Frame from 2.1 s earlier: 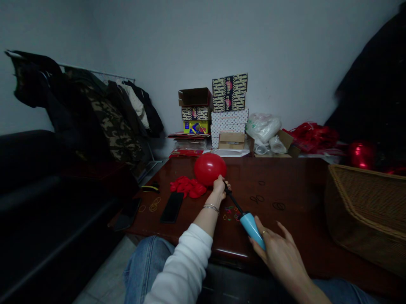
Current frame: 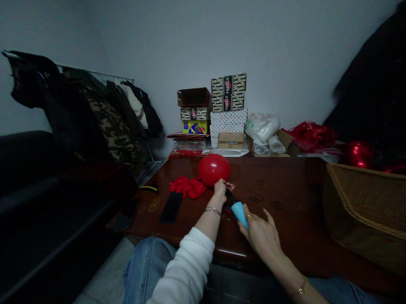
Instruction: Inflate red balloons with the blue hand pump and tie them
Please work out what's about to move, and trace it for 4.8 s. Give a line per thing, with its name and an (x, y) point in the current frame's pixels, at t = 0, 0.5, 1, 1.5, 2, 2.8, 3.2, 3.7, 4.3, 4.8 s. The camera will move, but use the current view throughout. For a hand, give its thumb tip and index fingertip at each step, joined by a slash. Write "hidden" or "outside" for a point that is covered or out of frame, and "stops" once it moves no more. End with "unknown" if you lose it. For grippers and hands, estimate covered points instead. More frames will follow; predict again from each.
inflated red balloon: (214, 169) (211, 171) (210, 169) (214, 173) (216, 174) (224, 176) (242, 189) (227, 216) (221, 207) (217, 203)
blue hand pump: (241, 216) (246, 220) (265, 213) (274, 210) (273, 209) (278, 220) stops
left hand: (224, 179)/(225, 181) (221, 179)/(222, 181) (220, 182)/(222, 186) (223, 186)/(225, 191) (223, 189)/(224, 195) (221, 192)/(219, 202) (225, 196)/(219, 201) (225, 192)/(232, 190) (220, 185)/(219, 178) (221, 198)/(226, 191)
right hand: (243, 220)/(244, 206) (248, 224)/(249, 210) (266, 217)/(270, 206) (274, 215)/(280, 206) (272, 212)/(280, 201) (223, 203)/(219, 184) (225, 199)/(224, 182) (221, 206)/(224, 176) (220, 198)/(223, 181) (221, 208)/(222, 181)

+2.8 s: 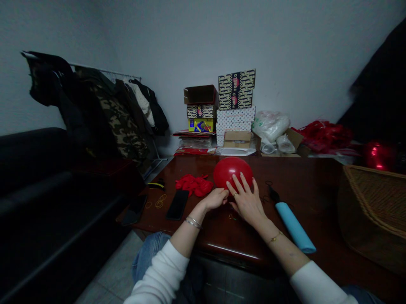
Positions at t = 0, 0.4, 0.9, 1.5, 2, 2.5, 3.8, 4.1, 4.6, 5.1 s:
inflated red balloon: (232, 175) (251, 189) (235, 216) (229, 206) (225, 202) (228, 196) (225, 205) (222, 208) (214, 195) (209, 199)
left hand: (228, 191)/(226, 201) (233, 195)/(227, 200) (234, 192)/(241, 189) (228, 184)/(227, 177) (229, 197)/(235, 191) (223, 182)/(222, 176) (221, 190)/(220, 185) (221, 196)/(223, 188) (210, 186)/(211, 180) (213, 191)/(218, 185)
right hand: (230, 202)/(226, 183) (232, 198)/(232, 181) (229, 206)/(233, 175) (228, 197)/(232, 180) (229, 207)/(231, 180) (226, 206)/(233, 184) (214, 210)/(229, 183) (220, 216)/(224, 185) (224, 206)/(222, 184) (210, 211)/(218, 179)

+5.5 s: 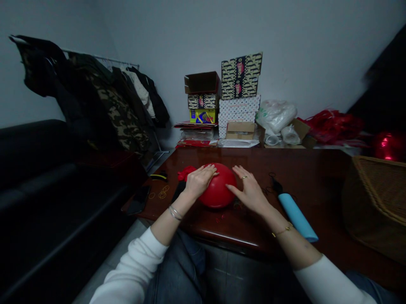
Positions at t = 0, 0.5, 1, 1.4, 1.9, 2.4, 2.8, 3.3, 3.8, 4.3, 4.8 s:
left hand: (215, 176)/(217, 171) (215, 174)/(216, 170) (215, 175)/(216, 171) (216, 175)/(217, 171) (216, 175)/(217, 171) (216, 176)/(218, 172) (220, 177)/(221, 173) (221, 178)/(222, 173) (222, 178)/(224, 175) (225, 180)/(228, 177) (227, 181)/(229, 179)
right hand: (229, 184)/(232, 168) (256, 194)/(254, 188) (253, 202)/(252, 199) (252, 201)/(251, 204) (243, 201)/(243, 200) (243, 200)/(241, 203) (231, 173)/(228, 173) (227, 177)/(223, 174) (230, 177)/(227, 177) (232, 176)/(227, 169) (232, 174)/(230, 169)

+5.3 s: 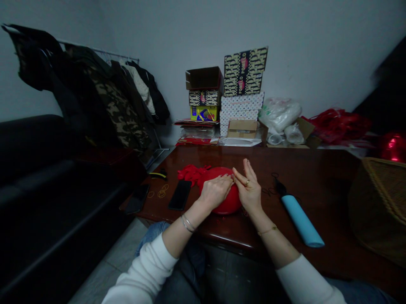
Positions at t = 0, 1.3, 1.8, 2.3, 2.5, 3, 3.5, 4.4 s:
inflated red balloon: (225, 193) (218, 195) (223, 189) (224, 182) (222, 184) (222, 183) (222, 187) (219, 193)
left hand: (231, 184)/(232, 180) (208, 184)/(211, 180) (205, 183)/(202, 185) (204, 181)/(212, 178) (204, 182)/(212, 183) (210, 187)/(214, 189) (212, 192)/(216, 193) (219, 198)/(226, 196)
right hand: (235, 178)/(233, 169) (212, 182)/(212, 172) (212, 184)/(206, 184) (214, 178)/(209, 180) (214, 179)/(208, 182) (216, 184)/(208, 188) (218, 189)/(212, 191) (221, 188)/(216, 188)

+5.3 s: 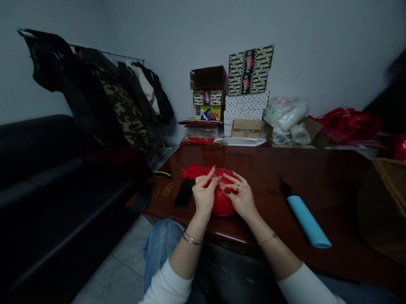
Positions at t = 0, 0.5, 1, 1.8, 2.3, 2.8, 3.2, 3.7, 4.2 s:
small yellow rubber band: (220, 183) (218, 185) (214, 182) hidden hidden hidden (232, 192) (232, 192) (235, 184)
left hand: (217, 178)/(213, 169) (213, 179)/(212, 171) (206, 175)/(203, 169) (227, 191)/(232, 183) (224, 189)/(231, 187) (227, 197)/(231, 200) (226, 195)/(231, 196) (220, 188)/(228, 190) (227, 190)/(234, 187)
right hand: (223, 188)/(221, 186) (223, 188)/(221, 185) (222, 189)/(220, 188) (226, 191)/(222, 194) (236, 187)/(232, 174) (231, 193)/(219, 189) (239, 192)/(235, 194) (237, 196)/(242, 203) (241, 181)/(242, 171)

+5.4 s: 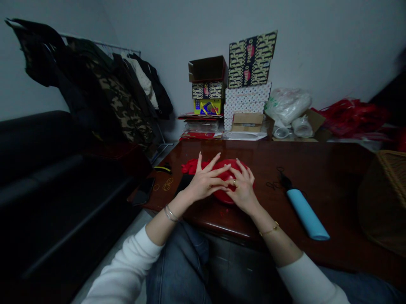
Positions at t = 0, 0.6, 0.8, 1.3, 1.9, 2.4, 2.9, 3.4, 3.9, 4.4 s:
inflated red balloon: (228, 181) (227, 182) (226, 182) (225, 183) (223, 185) (222, 187) (223, 185) (213, 181) (221, 178) (221, 177)
left hand: (225, 188)/(228, 186) (224, 191)/(226, 194) (224, 192)/(227, 196) (220, 189)/(221, 192) (214, 187)/(216, 186) (216, 181)/(223, 177) (224, 185)/(224, 178) (224, 183)/(225, 184) (222, 184)/(223, 185) (223, 186)/(224, 187)
right hand: (222, 186)/(223, 186) (220, 192)/(221, 192) (221, 193)/(223, 194) (222, 190)/(221, 190) (223, 187)/(224, 187) (227, 182)/(224, 182) (229, 185)/(221, 182) (233, 182)/(234, 180) (231, 186)/(229, 183) (228, 188)/(224, 186)

